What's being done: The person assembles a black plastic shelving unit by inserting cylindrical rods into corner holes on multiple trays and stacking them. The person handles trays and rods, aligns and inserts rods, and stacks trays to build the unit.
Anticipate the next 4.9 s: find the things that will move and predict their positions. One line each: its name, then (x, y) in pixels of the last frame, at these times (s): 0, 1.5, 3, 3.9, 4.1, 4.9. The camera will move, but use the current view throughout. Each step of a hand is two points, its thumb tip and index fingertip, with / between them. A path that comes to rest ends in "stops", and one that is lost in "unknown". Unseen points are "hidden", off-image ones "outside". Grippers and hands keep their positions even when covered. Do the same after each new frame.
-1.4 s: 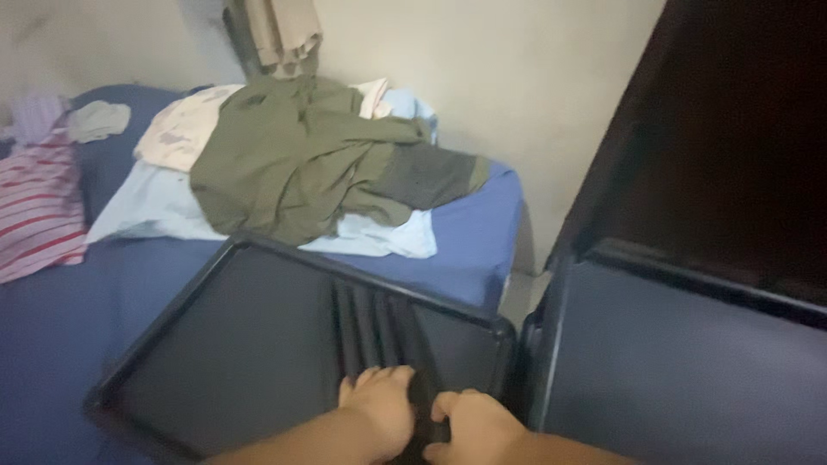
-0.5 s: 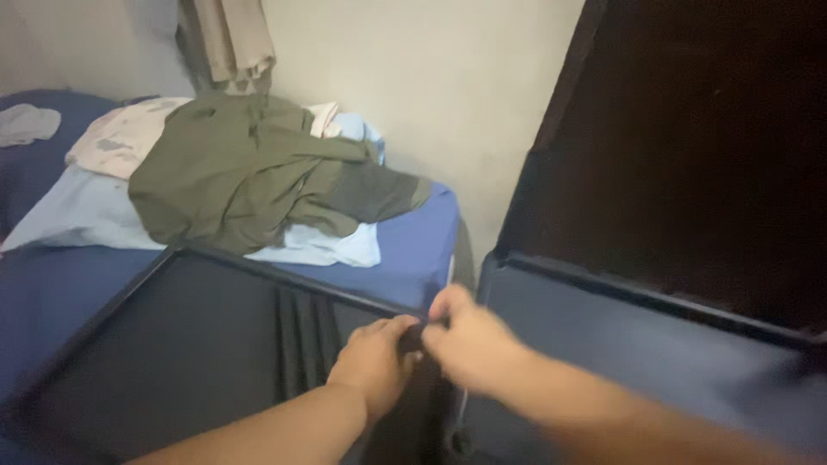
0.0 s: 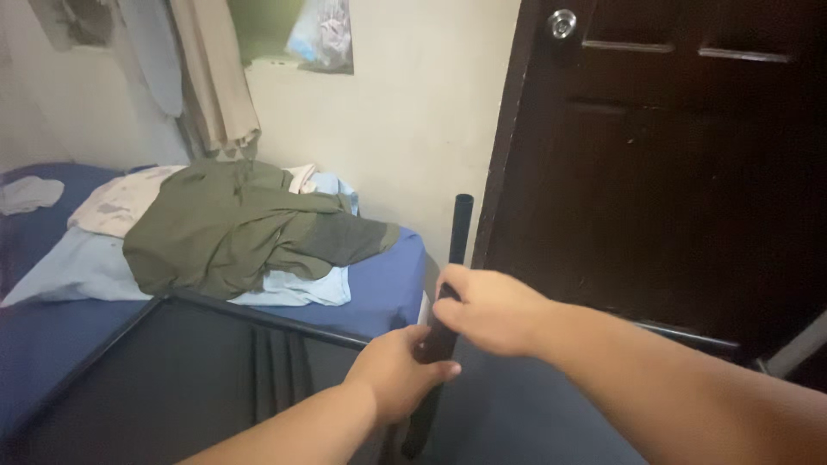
black plastic rod: (434, 362) (408, 405) (404, 402) (408, 399) (401, 392) (456, 394)
black plastic rod: (300, 375) (300, 375) (300, 375) (300, 375) (300, 375) (317, 374)
left hand: (454, 370)/(428, 335) (427, 430)/(422, 396) (436, 418)/(410, 366) (466, 403)/(464, 403) (458, 396)/(461, 385) (310, 460)/(348, 452)
right hand: (438, 306)/(442, 300) (407, 378)/(429, 375) (362, 350)/(409, 365) (362, 331)/(393, 342) (361, 332)/(394, 349) outside

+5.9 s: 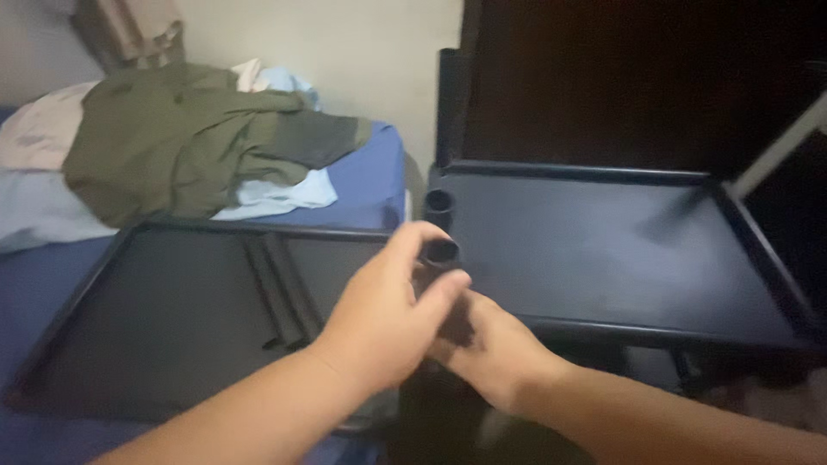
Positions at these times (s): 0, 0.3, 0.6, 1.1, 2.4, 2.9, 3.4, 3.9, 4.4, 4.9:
black plastic rod: (442, 282) (611, 284) (767, 283) outside outside outside outside outside outside outside
left hand: (461, 280)/(444, 244) (620, 277)/(599, 243) (746, 259)/(717, 230) (819, 348)/(814, 338) outside outside outside outside outside (671, 354)/(704, 319)
right hand: (424, 346)/(426, 303) (555, 331)/(547, 292) (679, 301)/(684, 277) outside outside outside outside outside outside outside

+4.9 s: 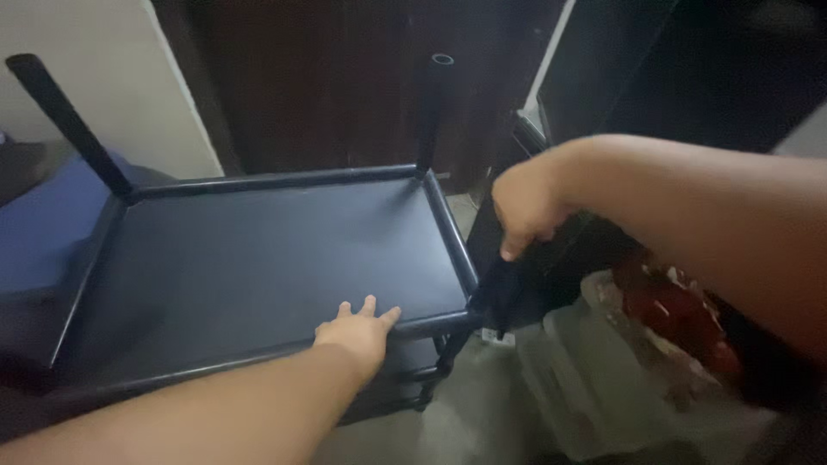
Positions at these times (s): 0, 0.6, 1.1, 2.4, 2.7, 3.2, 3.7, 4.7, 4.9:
left hand: (355, 362)/(396, 311) (373, 375)/(379, 310) (263, 402)/(225, 345) outside outside outside outside outside outside
right hand: (510, 257)/(528, 235) (518, 265)/(514, 231) (454, 239)/(465, 207) outside outside/(150, 457) outside outside/(74, 458) outside outside

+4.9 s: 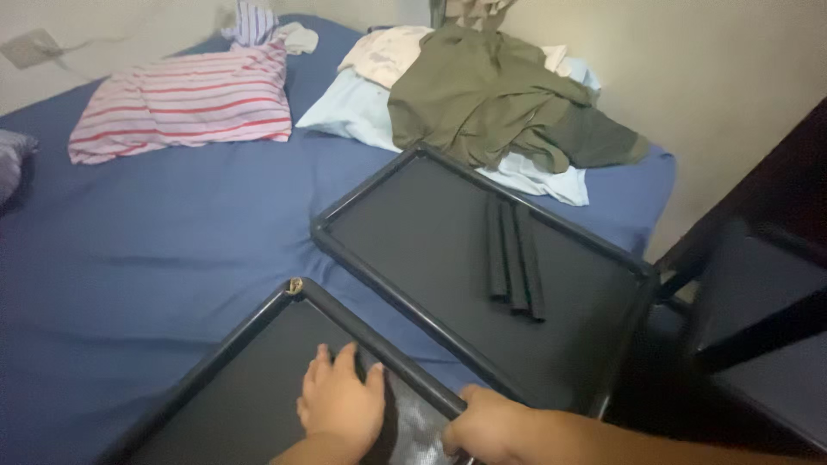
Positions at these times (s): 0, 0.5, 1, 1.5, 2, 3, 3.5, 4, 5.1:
black plastic tray with a chipped corner: (271, 413) (313, 454) (383, 382) (519, 311) (646, 368) hidden hidden hidden hidden
left hand: (379, 367)/(348, 348) (414, 356)/(382, 318) (393, 348)/(332, 309) (275, 282)/(181, 254) (188, 212)/(209, 216) outside unknown
right hand: (451, 448)/(466, 404) outside/(497, 449) (633, 423)/(647, 418) outside outside unknown

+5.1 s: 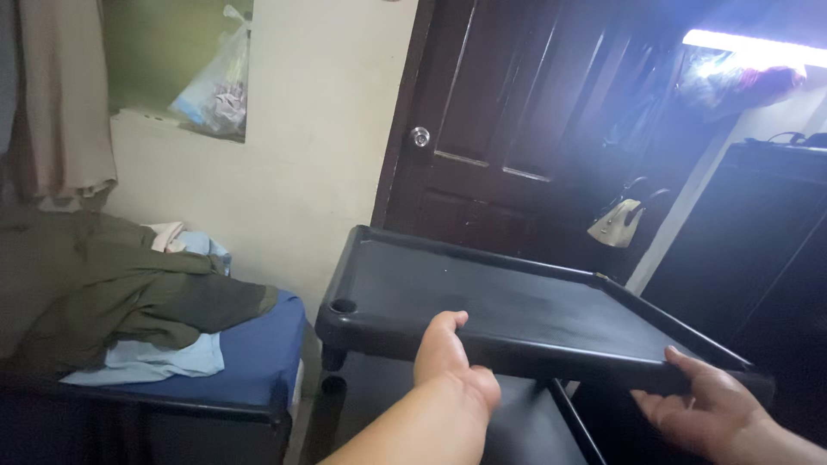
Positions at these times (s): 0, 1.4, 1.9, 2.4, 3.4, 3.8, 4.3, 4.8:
black plastic tray with a chipped corner: (510, 307) (516, 317) (519, 324) (523, 324) (530, 331) (531, 341) stops
left hand: (455, 313)/(456, 360) (311, 289)/(302, 305) (310, 323)/(317, 359) (309, 326)/(321, 369) (326, 345)/(335, 380) (363, 320)/(318, 291) (358, 333)/(308, 325) (337, 325)/(301, 334)
right hand: (676, 354)/(655, 389) (659, 329)/(658, 363) (660, 342)/(646, 364) (656, 354)/(641, 378) (669, 374)/(649, 389) (670, 382)/(651, 400) (660, 382)/(637, 394) (655, 382)/(634, 398)

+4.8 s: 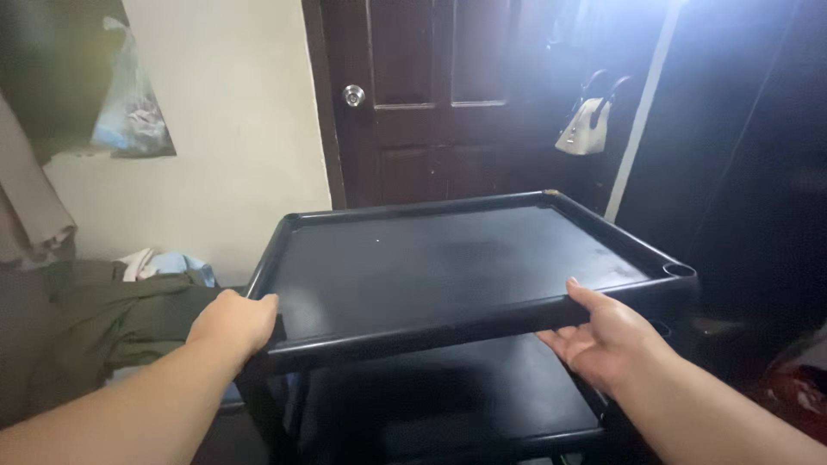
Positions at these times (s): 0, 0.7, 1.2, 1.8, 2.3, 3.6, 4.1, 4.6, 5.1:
black plastic tray with a chipped corner: (459, 271) (468, 286) (470, 277) (483, 285) (478, 290) (462, 279) (440, 270) (458, 232) (453, 252)
left hand: (269, 301)/(241, 318) (284, 237)/(288, 259) (309, 230)/(315, 225) (331, 199)/(339, 226) (340, 220)/(342, 236) (362, 198)/(351, 181) (619, 257)/(609, 235) (671, 316)/(696, 272) (607, 310)/(622, 269)
right hand: (577, 283)/(566, 301) (629, 292)/(614, 310) (694, 304)/(679, 342) (708, 314)/(698, 354) (672, 313)/(659, 347) (657, 317)/(647, 338) (557, 376)/(581, 314) (599, 331)/(594, 344) (631, 320)/(633, 311)

